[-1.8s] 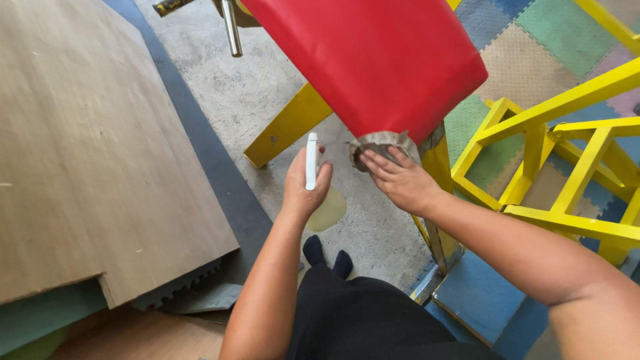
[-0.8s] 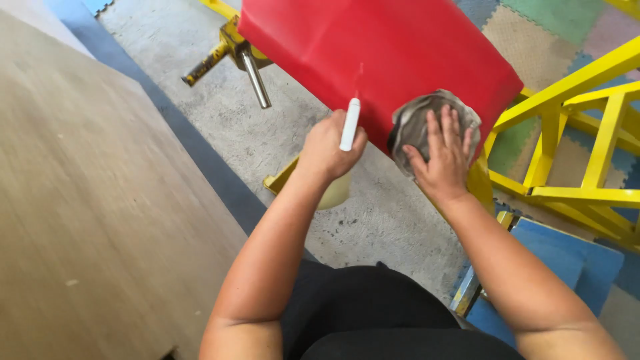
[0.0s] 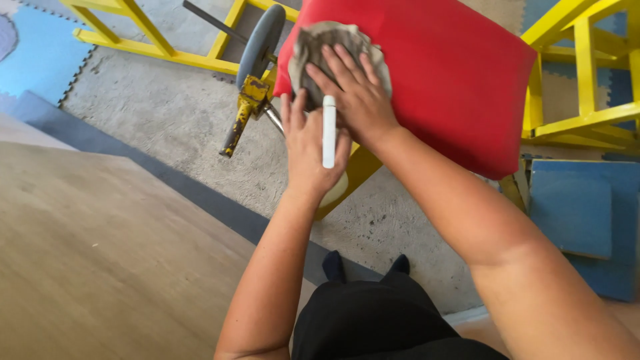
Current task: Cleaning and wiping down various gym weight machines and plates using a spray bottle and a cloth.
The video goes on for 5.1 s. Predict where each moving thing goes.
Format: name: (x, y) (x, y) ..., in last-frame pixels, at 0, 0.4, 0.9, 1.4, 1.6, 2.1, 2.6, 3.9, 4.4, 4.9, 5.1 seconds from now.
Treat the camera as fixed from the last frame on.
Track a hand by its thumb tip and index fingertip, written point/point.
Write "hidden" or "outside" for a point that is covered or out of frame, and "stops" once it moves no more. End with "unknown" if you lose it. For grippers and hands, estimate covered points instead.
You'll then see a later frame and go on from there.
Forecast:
spray bottle with white trigger head: (330, 155) (373, 168) (371, 158) (380, 141) (390, 133) (399, 130) (391, 134) (253, 115) (234, 67) (228, 103) (230, 100)
gray and maroon cleaning cloth: (337, 62) (467, 127) (383, 53) (452, 27) (483, 42) (452, 49) (472, 64) outside outside (318, 49) (317, 54)
left hand: (342, 133)/(333, 112) (387, 149)/(382, 123) (383, 137)/(379, 117) (393, 119)/(392, 98) (405, 113)/(405, 90) (416, 111)/(420, 89) (409, 113)/(406, 89) (275, 98)/(280, 81) (253, 46)/(255, 30) (250, 99)/(262, 80) (252, 101)/(265, 79)
right hand: (324, 100)/(310, 64) (448, 166)/(443, 141) (363, 96)/(350, 71) (435, 16)/outside (473, 26)/(492, 12) (434, 51)/(449, 26) (456, 56)/(475, 35) outside (296, 31)/(300, 22) (287, 94)/(291, 82) (290, 95)/(288, 82)

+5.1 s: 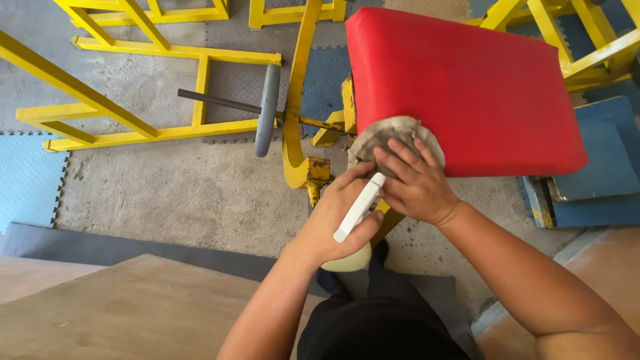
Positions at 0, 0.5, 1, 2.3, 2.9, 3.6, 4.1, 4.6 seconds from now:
spray bottle with white trigger head: (352, 228) (323, 185) (293, 171) (395, 236) (424, 253) (377, 304) (345, 306) (359, 314)
gray and maroon cleaning cloth: (393, 143) (371, 126) (336, 84) (482, 153) (511, 176) (387, 209) (325, 221) (358, 254)
left hand: (378, 221)/(381, 195) (349, 160)/(357, 132) (310, 146)/(308, 129) (413, 226)/(414, 195) (440, 248)/(439, 215) (385, 291)/(370, 265) (349, 291)/(329, 271) (361, 295)/(338, 276)
right hand: (377, 190)/(372, 178) (355, 162)/(340, 130) (321, 89)/(325, 73) (458, 162)/(471, 137) (493, 196)/(513, 173) (404, 200)/(392, 199) (328, 242)/(331, 204) (346, 256)/(342, 249)

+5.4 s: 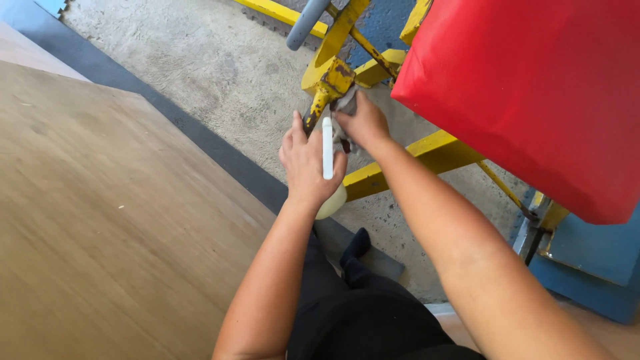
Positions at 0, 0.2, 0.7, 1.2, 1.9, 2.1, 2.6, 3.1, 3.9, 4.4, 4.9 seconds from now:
spray bottle with white trigger head: (329, 170) (311, 181) (319, 184) (316, 167) (293, 179) (277, 181) (286, 206) (374, 228) (520, 203) (537, 191) (561, 209)
gray and maroon cleaning cloth: (343, 112) (339, 146) (338, 121) (357, 155) (314, 109) (325, 114) (329, 171) (425, 211) (557, 125) (553, 156) (512, 148)
left hand: (338, 154)/(323, 122) (320, 167)/(307, 140) (328, 171)/(314, 141) (324, 151)/(313, 126) (301, 163)/(294, 134) (288, 168)/(284, 141) (305, 201)/(310, 175) (394, 230)/(409, 204) (568, 219)/(562, 183) (570, 214)/(578, 180) (570, 216)/(593, 184)
right hand: (333, 115)/(348, 96) (329, 146)/(341, 130) (326, 125)/(340, 111) (344, 148)/(354, 142) (299, 138)/(307, 100) (325, 140)/(329, 105) (344, 187)/(335, 160) (428, 215)/(428, 207) (536, 135)/(563, 116) (586, 160)/(576, 154) (500, 152)/(516, 137)

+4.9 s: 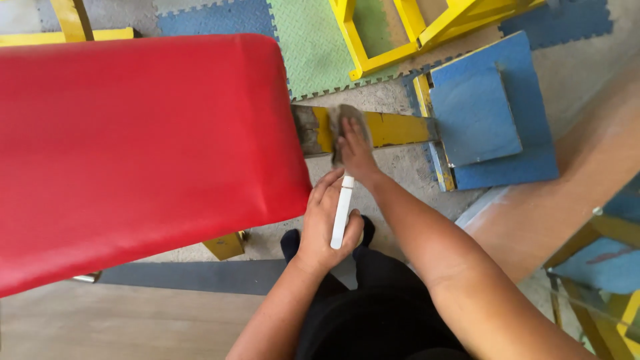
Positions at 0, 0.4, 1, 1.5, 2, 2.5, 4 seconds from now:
spray bottle with white trigger head: (341, 217) (344, 209) (352, 213) (352, 213) (355, 217) (359, 201) (377, 165)
gray and maroon cleaning cloth: (348, 130) (342, 134) (350, 139) (359, 146) (377, 146) (367, 136) (393, 99)
left hand: (354, 216)/(349, 180) (353, 206)/(337, 172) (356, 211)/(341, 177) (357, 210)/(338, 176) (359, 214)/(340, 182) (366, 195)/(355, 174) (383, 163)/(381, 148)
right hand: (341, 140)/(345, 119) (333, 159)/(326, 137) (347, 160)/(333, 145) (355, 164)/(342, 146) (376, 158)/(373, 138) (370, 148)/(362, 130) (396, 103)/(395, 93)

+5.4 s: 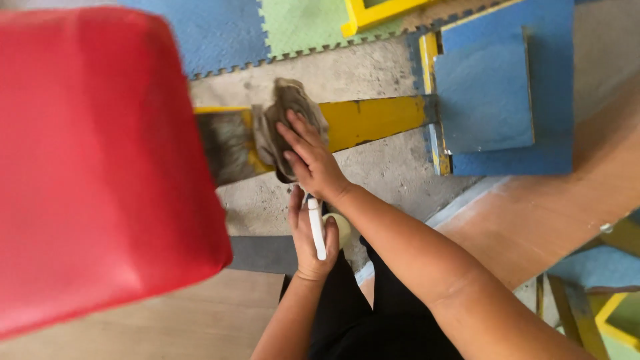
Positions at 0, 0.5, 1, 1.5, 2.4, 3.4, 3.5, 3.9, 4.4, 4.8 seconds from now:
spray bottle with white trigger head: (323, 229) (342, 181) (338, 165) (323, 185) (531, 150) hidden hidden hidden hidden hidden
gray and maroon cleaning cloth: (291, 127) (377, 87) (404, 95) (325, 120) (542, 108) hidden hidden hidden hidden hidden
left hand: (331, 224)/(318, 197) (349, 178)/(348, 159) (346, 166)/(347, 146) (336, 183)/(339, 159) (553, 155)/(574, 104) unknown
right hand: (286, 154)/(279, 124) (373, 97)/(378, 79) (399, 104)/(405, 91) (331, 139)/(324, 114) (564, 126)/(526, 103) unknown

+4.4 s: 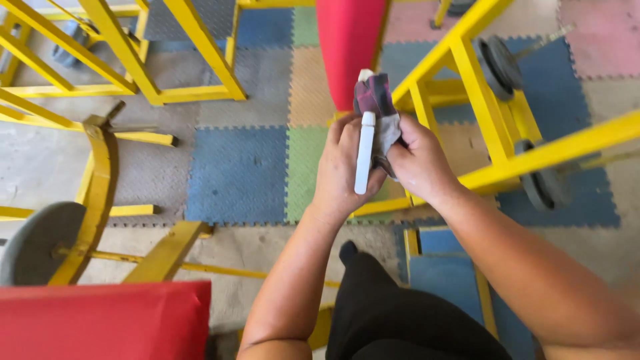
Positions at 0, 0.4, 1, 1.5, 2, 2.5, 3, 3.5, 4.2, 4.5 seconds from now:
spray bottle with white trigger head: (365, 154) (312, 116) (237, 17) outside outside outside outside outside outside outside
gray and maroon cleaning cloth: (378, 115) (320, 78) outside outside outside outside outside outside outside outside
left hand: (378, 169)/(370, 121) (327, 127)/(308, 80) (250, 28)/outside outside outside outside outside outside outside outside
right hand: (388, 141)/(376, 123) (332, 106)/(320, 93) (246, 4)/outside outside outside outside outside outside outside outside

